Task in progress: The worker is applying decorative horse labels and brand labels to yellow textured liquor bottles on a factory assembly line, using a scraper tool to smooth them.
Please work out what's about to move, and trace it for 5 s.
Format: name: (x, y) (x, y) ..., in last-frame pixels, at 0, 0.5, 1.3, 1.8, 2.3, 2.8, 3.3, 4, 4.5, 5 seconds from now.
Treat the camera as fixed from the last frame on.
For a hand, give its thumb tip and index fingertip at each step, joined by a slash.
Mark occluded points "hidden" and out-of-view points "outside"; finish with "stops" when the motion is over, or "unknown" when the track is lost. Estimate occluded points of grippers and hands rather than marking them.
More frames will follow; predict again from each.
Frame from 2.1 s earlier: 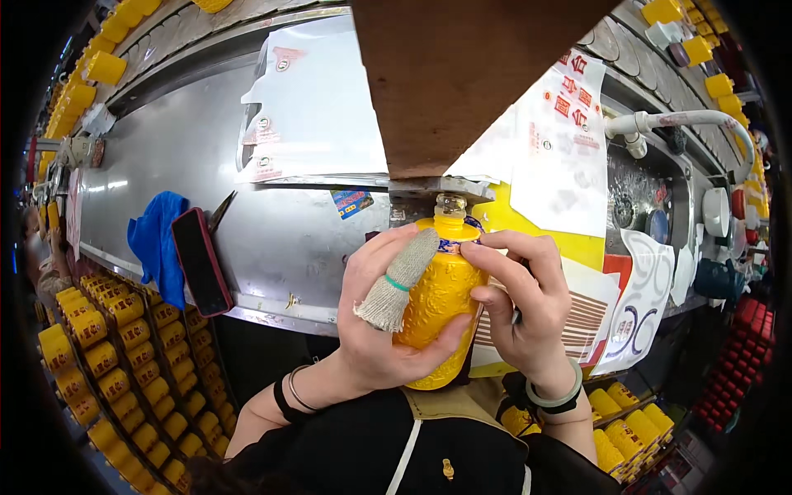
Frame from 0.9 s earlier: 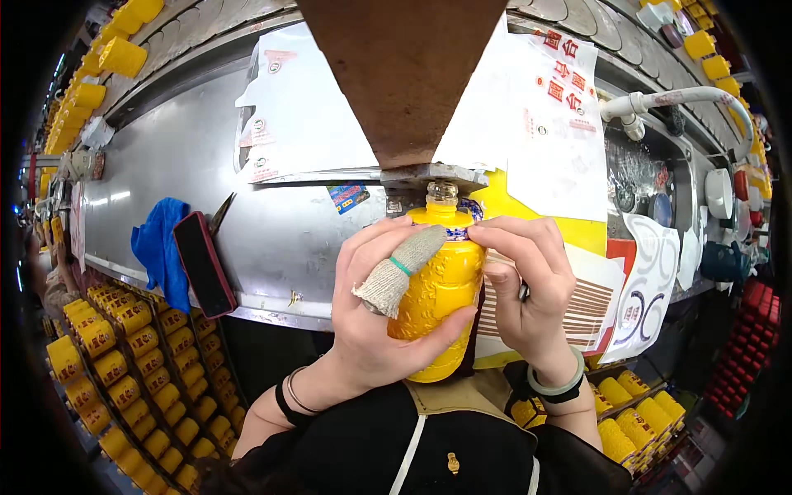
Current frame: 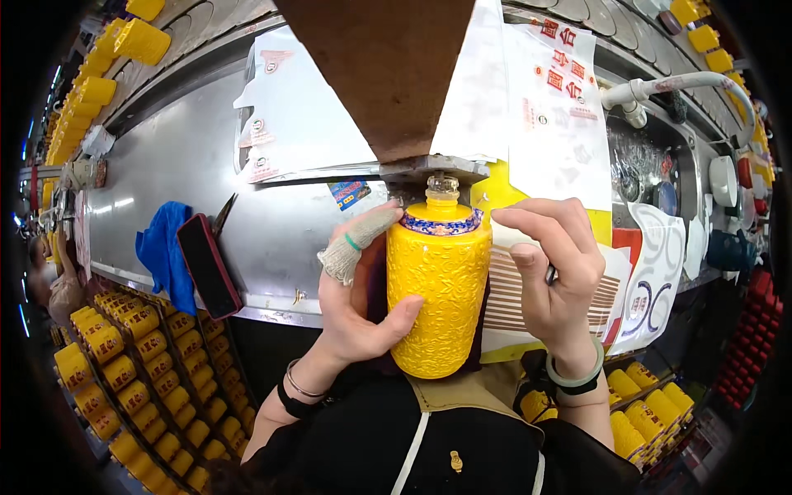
small black scraper: (551, 275) (524, 292) (542, 278) (529, 288) stops
left hand: (418, 300)/(388, 216) (456, 300)/(422, 233) (445, 298)/(414, 228) (462, 302)/(431, 226) (464, 314)/(411, 221) (447, 309)/(420, 231) (447, 309)/(435, 242) stops
right hand: (494, 247)/(501, 217) (467, 267)/(475, 229) (486, 251)/(493, 226) (468, 262)/(476, 227) (463, 268)/(471, 229) (475, 271)/(479, 226) (473, 273)/(473, 228) (478, 273)/(472, 231) (472, 271)/(470, 227) (469, 274)/(468, 227)

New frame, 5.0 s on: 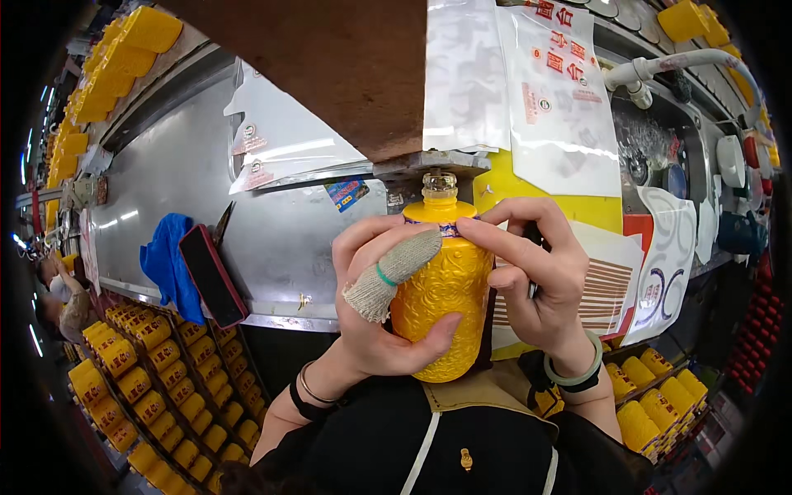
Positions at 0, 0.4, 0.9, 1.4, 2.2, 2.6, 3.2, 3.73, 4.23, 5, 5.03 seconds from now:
small black scraper: (533, 290) (541, 288) (552, 293) (532, 326) (474, 384) (478, 362) (481, 363) (476, 377) (479, 343) (477, 372) (478, 367)
left hand: (451, 310)/(433, 244) (451, 309)/(430, 239) (443, 319)/(413, 225) (334, 274)/(414, 194) (358, 240)/(395, 192) (352, 216)/(396, 195) (348, 194)/(392, 189) (348, 189)/(388, 186) (350, 187)/(388, 188) (329, 215)/(397, 183) (328, 216)/(398, 182)
right hand: (471, 275)/(469, 225) (486, 270)/(478, 214) (511, 272)/(499, 217) (475, 349)/(505, 253) (473, 342)/(486, 280) (469, 339)/(487, 271) (469, 339)/(493, 271) (474, 350)/(481, 291) (472, 327)/(492, 261) (482, 340)/(490, 278) (482, 340)/(491, 278)

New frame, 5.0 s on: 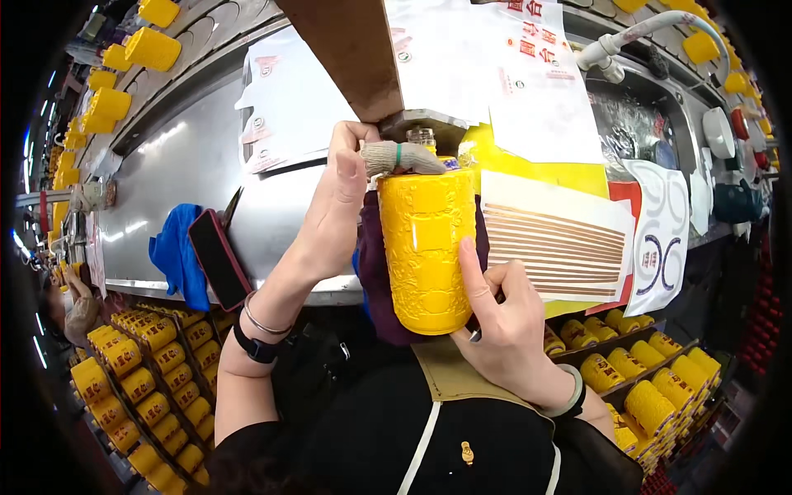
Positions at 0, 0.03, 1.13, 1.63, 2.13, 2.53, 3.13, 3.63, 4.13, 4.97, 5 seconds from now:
small black scraper: (475, 334) (476, 329) (481, 326) (480, 313) (481, 330) (476, 315) (475, 330) (476, 317) hidden hidden hidden
left hand: (327, 154)/(386, 150) (326, 154)/(387, 149) (298, 184)/(352, 150) (346, 171)/(394, 158) (353, 182)/(382, 158) (354, 182)/(382, 156) (389, 179)/(405, 157) (394, 225)/(378, 167) (431, 291)/(387, 234) (444, 299)/(393, 229) (442, 300)/(390, 231)
right hand: (479, 305)/(478, 234) (479, 306)/(479, 235) (467, 316)/(462, 239) (469, 303)/(488, 226) (478, 313)/(477, 239) (478, 302)/(486, 227) (472, 310)/(476, 237) (472, 306)/(480, 228) (471, 297)/(478, 224) (488, 113)/(483, 94) (489, 118)/(485, 97)

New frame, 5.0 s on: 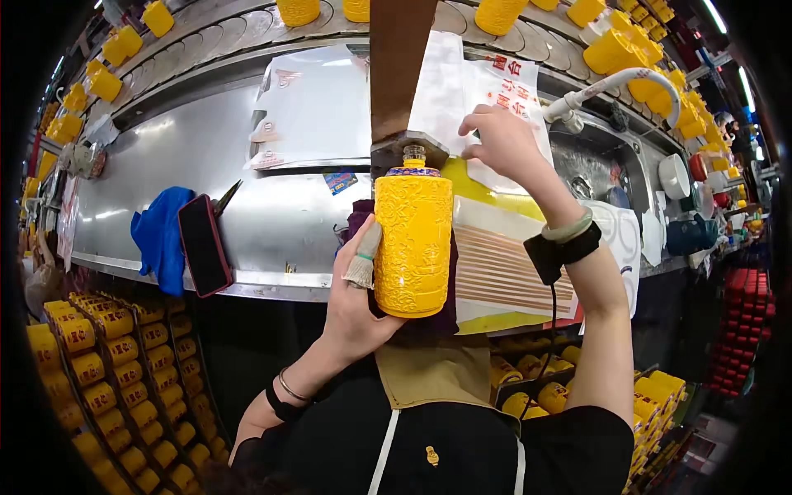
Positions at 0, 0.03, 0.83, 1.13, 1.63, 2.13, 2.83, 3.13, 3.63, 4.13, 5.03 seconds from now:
white translucent cover sheet: (441, 93) (441, 93) (435, 84) (437, 83) (441, 79) (440, 67) (474, 19) (556, 31) (690, 293) hidden hidden
left hand: (415, 299)/(381, 225) (414, 300)/(379, 226) (374, 291)/(351, 212) (346, 197)/(334, 148) (382, 131)/(385, 104) (393, 103)/(395, 88) (359, 122)/(367, 87) (394, 116)/(398, 75) (322, 153)/(310, 105) (337, 230)/(320, 176) (415, 305)/(370, 231)
right hand: (464, 151)/(462, 135) (464, 155)/(463, 138) (451, 103)/(452, 104) (451, 103)/(449, 103) (467, 148)/(463, 147) (440, 113)/(438, 107) (455, 52)/(450, 42) (572, 64)/(568, 54) (730, 310)/(730, 307) (634, 321)/(638, 315) (481, 215)/(501, 194)

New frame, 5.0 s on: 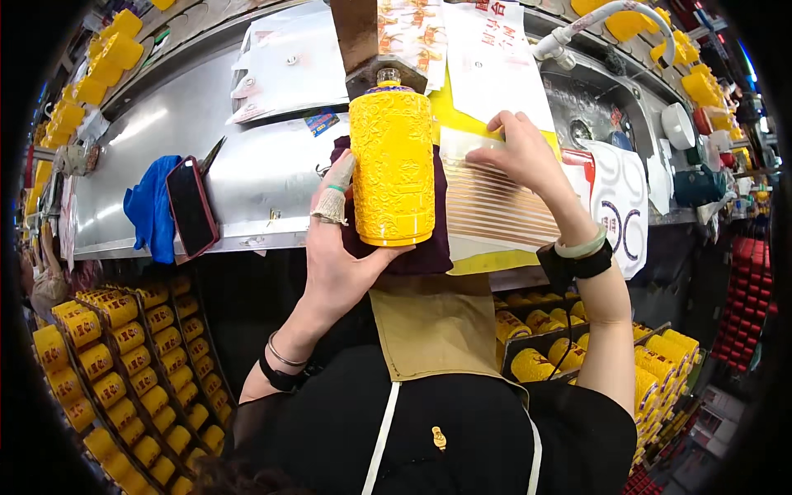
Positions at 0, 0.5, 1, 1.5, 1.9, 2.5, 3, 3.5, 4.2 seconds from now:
thin gold decal strip: hidden (480, 140) (407, 246) (408, 241) (411, 241) (415, 241) (419, 241) (418, 242) (427, 239)
small black scraper: hidden hidden (474, 255) (482, 247) (487, 247) (485, 246) (488, 246) (497, 245) (499, 241)
left hand: (409, 240)/(356, 160) (401, 232)/(358, 168) (406, 254)/(358, 170) (393, 243)/(357, 176) (388, 240)/(355, 176) (390, 251)/(385, 234) (386, 249)/(394, 240) (386, 244)/(393, 236) (395, 247)/(405, 234)
right hand: (478, 152)/(498, 131) (506, 133)/(509, 134) (424, 249)/(435, 247) (430, 242)/(446, 241) (436, 237)/(448, 239) (435, 238)/(447, 240) (440, 239)/(449, 240) (447, 239)/(456, 239) (449, 234)/(459, 238)

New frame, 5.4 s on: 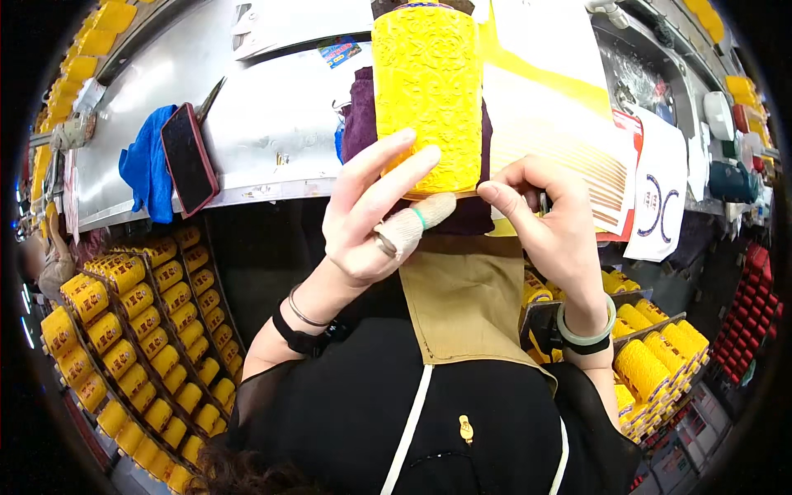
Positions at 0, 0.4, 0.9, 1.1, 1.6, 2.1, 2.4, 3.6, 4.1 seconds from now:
thin gold decal strip: (462, 194) (453, 196) (456, 195) (458, 194) (459, 195) (454, 195) (437, 197) stops
small black scraper: (543, 202) (544, 203) (541, 203) (542, 202) (543, 205) (539, 203) (531, 203) (539, 193) (569, 217)
left hand: (431, 203)/(438, 194) (422, 201)/(421, 192) (426, 203)/(428, 192) (431, 198)/(435, 189) (426, 199)/(434, 189) (420, 197)/(430, 198) (411, 192)/(407, 185) (415, 198)/(430, 192) (415, 197)/(423, 188)
right hand: (485, 189)/(496, 196) (485, 192)/(496, 194) (484, 191)/(495, 196) (485, 190)/(494, 193) (485, 192)/(497, 195) (479, 191)/(494, 195) (470, 193)/(487, 197) (493, 161)/(489, 174) (607, 154)/(558, 153)

